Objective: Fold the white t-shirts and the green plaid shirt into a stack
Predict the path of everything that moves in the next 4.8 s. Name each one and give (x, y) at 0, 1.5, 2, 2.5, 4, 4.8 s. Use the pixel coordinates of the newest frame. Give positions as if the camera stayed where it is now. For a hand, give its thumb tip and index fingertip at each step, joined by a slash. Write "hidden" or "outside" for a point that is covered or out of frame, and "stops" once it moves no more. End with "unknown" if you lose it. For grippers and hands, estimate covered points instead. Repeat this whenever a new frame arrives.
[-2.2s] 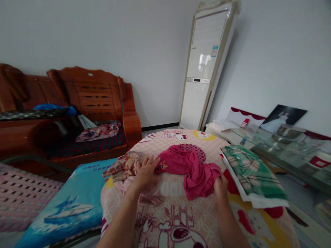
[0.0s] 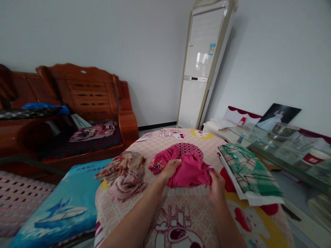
magenta t-shirt: (185, 169) (182, 169) (185, 165) (183, 162) (177, 181) (175, 180)
left hand: (183, 160)/(180, 167) (190, 175)/(194, 174) (163, 153)/(163, 152) (165, 170)/(165, 152) (168, 140)/(164, 133) (160, 154)/(161, 157)
right hand: (208, 169)/(206, 170) (198, 173)/(197, 174) (224, 171)/(225, 173) (206, 171)/(209, 164) (198, 175)/(196, 167) (196, 178)/(191, 176)

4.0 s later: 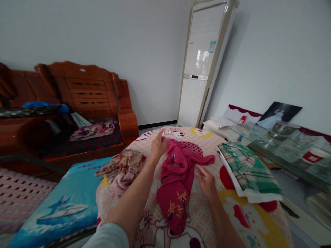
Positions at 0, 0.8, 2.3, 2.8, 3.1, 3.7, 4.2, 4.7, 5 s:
magenta t-shirt: (177, 179) (175, 177) (179, 177) (179, 176) (180, 174) (182, 172) (184, 170) (186, 165) (188, 166)
left hand: (168, 138)/(164, 131) (160, 152)/(161, 155) (150, 153)/(153, 150) (164, 157)/(165, 152) (163, 156)/(166, 148) (162, 150)/(160, 148) (165, 167)/(162, 168) (175, 172)/(171, 152) (171, 163)/(174, 150)
right hand: (197, 173)/(195, 165) (195, 176)/(190, 173) (204, 167)/(207, 164) (192, 160)/(193, 159) (196, 152)/(196, 153) (194, 160)/(196, 152) (200, 175)/(199, 170) unknown

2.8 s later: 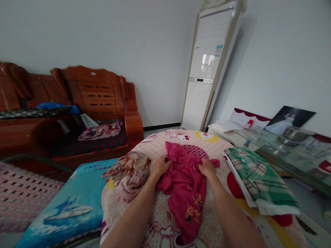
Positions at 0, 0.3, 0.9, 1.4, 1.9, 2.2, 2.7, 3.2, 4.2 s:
magenta t-shirt: (185, 181) (186, 179) (188, 177) (190, 175) (193, 171) (195, 171) (194, 169) (195, 168) (193, 164)
left hand: (170, 161)/(171, 155) (169, 160)/(171, 151) (168, 154)/(165, 151) (171, 172)/(168, 172) (181, 177)/(177, 156) (177, 167)/(180, 154) (178, 170)/(179, 153) (184, 180)/(189, 175) (157, 153)/(155, 146)
right hand: (198, 164)/(199, 163) (203, 157)/(203, 157) (201, 165)/(203, 156) (207, 182)/(205, 176) unknown

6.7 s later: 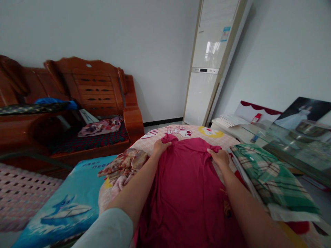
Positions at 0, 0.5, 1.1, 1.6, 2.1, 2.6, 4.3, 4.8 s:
magenta t-shirt: (187, 187) (189, 186) (194, 184) (192, 184) (200, 185) (195, 183) (192, 182) (189, 182)
right hand: (209, 149)/(213, 151) (210, 149)/(210, 149) (218, 151)/(219, 150) (206, 198)/(206, 194) (283, 204)/(277, 197) (210, 194)/(207, 192) stops

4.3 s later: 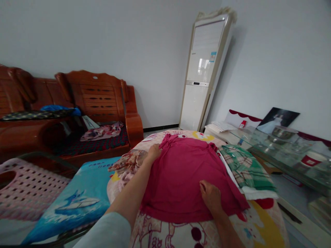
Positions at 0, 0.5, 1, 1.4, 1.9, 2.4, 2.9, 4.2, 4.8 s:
magenta t-shirt: (186, 176) (184, 177) (184, 175) (183, 174) (186, 173) (184, 170) (185, 173) (186, 175) (189, 176)
right hand: (202, 184)/(200, 183) (202, 184)/(200, 184) (202, 185)/(200, 184) (203, 186)/(201, 184) (190, 211)/(188, 211) (207, 206)/(198, 201) (223, 203)/(216, 201) (166, 203)/(162, 189) (167, 189)/(162, 184)

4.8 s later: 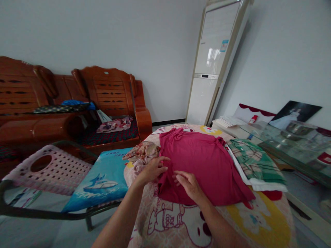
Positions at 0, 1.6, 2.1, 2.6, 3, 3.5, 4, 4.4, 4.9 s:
left hand: (167, 168)/(170, 160) (176, 133)/(178, 132) (187, 139)/(191, 134) (179, 146)/(180, 140) (179, 154)/(179, 145) (189, 161)/(188, 153) (189, 161)/(189, 153) (189, 161)/(189, 153) (196, 154)/(198, 151)
right hand: (178, 176)/(173, 172) (195, 184)/(188, 179) (203, 190)/(194, 186) (198, 188)/(196, 186) (198, 182)/(197, 182) (237, 178)/(239, 178) (241, 182)/(242, 185) (240, 177)/(239, 179) (214, 176)/(213, 178)

